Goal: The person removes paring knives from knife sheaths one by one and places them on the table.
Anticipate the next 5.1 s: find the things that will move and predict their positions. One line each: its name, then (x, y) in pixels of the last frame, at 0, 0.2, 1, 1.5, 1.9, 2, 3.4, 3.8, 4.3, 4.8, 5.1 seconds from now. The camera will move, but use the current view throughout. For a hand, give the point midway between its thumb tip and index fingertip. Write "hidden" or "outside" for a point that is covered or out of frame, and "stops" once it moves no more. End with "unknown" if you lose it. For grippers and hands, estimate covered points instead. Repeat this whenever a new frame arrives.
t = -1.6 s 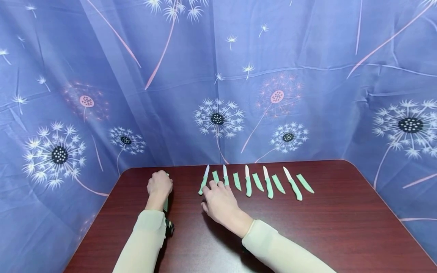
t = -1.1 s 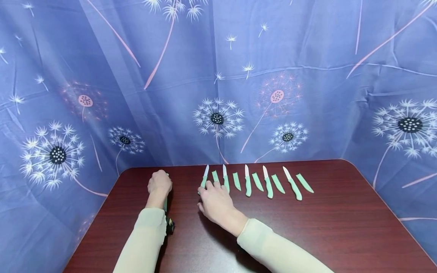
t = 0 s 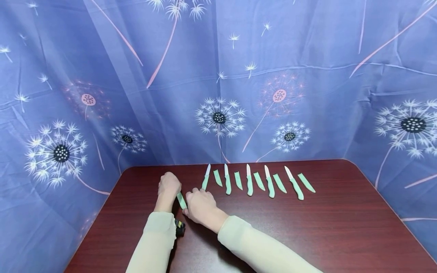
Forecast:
paring knife with mint green handle: (178, 193) (179, 193) (182, 195) (184, 191) (188, 179) (189, 179) (209, 176) (219, 178) (225, 181) (228, 184) (229, 185)
mint green knife sheath: (182, 201) (183, 200) (185, 199) (188, 196) (195, 186) (195, 185) (220, 177) (231, 180) (237, 182) (240, 184) (241, 185)
left hand: (177, 184) (178, 184) (178, 184) (178, 179) (187, 176) (188, 176) (210, 173) (218, 178) (224, 181) (227, 184) (227, 185)
right hand: (190, 207) (190, 209) (192, 207) (194, 203) (202, 193) (203, 192) (230, 179) (238, 181) (244, 183) stops

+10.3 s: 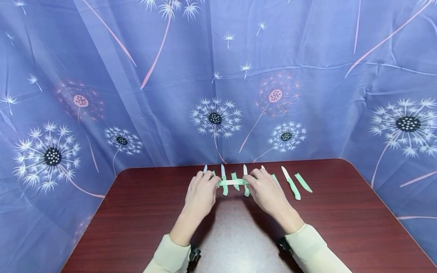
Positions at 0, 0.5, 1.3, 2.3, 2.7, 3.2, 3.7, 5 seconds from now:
paring knife with mint green handle: (225, 183) (225, 182) (224, 182) (223, 182) (223, 182) (220, 180) (214, 177) (193, 172)
mint green knife sheath: (242, 182) (243, 181) (243, 182) (245, 181) (246, 180) (246, 179) (245, 180) (215, 175)
left hand: (221, 184) (220, 183) (219, 183) (218, 182) (218, 182) (214, 182) (210, 180) (191, 176)
right hand: (247, 183) (249, 183) (249, 183) (250, 181) (251, 180) (252, 180) (250, 181) (220, 177)

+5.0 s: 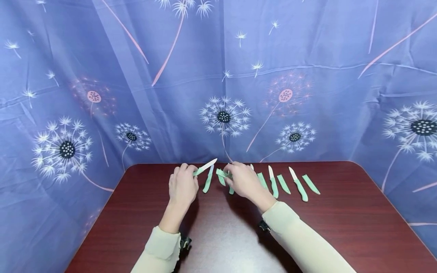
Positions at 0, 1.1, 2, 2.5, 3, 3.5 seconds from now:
paring knife with mint green handle: (201, 170) (189, 170) (186, 175) stops
mint green knife sheath: (223, 174) (203, 169) hidden hidden hidden hidden
left hand: (198, 174) (188, 175) (186, 181) stops
right hand: (227, 176) (209, 175) (199, 172) (196, 176) stops

